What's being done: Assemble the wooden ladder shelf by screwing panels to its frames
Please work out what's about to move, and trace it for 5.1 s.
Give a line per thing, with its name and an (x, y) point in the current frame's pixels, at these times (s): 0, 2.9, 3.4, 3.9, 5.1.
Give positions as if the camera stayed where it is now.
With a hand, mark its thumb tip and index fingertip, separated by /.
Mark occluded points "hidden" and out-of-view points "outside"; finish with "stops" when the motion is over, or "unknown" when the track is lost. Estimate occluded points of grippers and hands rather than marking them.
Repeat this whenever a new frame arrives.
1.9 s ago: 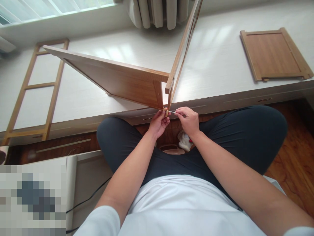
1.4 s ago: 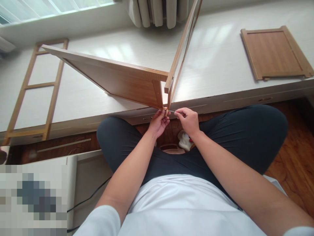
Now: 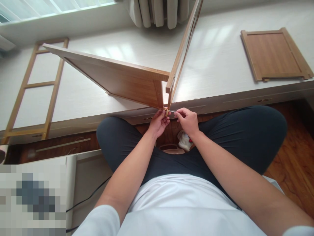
right hand: (175, 113)/(175, 114) (220, 85)/(206, 93) (215, 90)/(204, 98) (190, 103)/(187, 108) (175, 113)/(175, 117)

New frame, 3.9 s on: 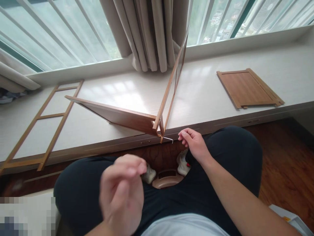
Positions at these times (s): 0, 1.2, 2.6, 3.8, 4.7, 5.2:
right hand: (181, 132)/(179, 136) (170, 140)/(171, 144) (173, 142)/(172, 143) (173, 140)/(173, 140) stops

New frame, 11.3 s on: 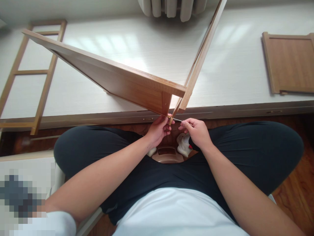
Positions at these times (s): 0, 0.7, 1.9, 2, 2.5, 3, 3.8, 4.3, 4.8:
right hand: (181, 121)/(180, 125) (181, 121)/(181, 130) (182, 121)/(186, 129) (182, 121)/(185, 129) (179, 125)/(177, 128) (183, 124)/(181, 125) stops

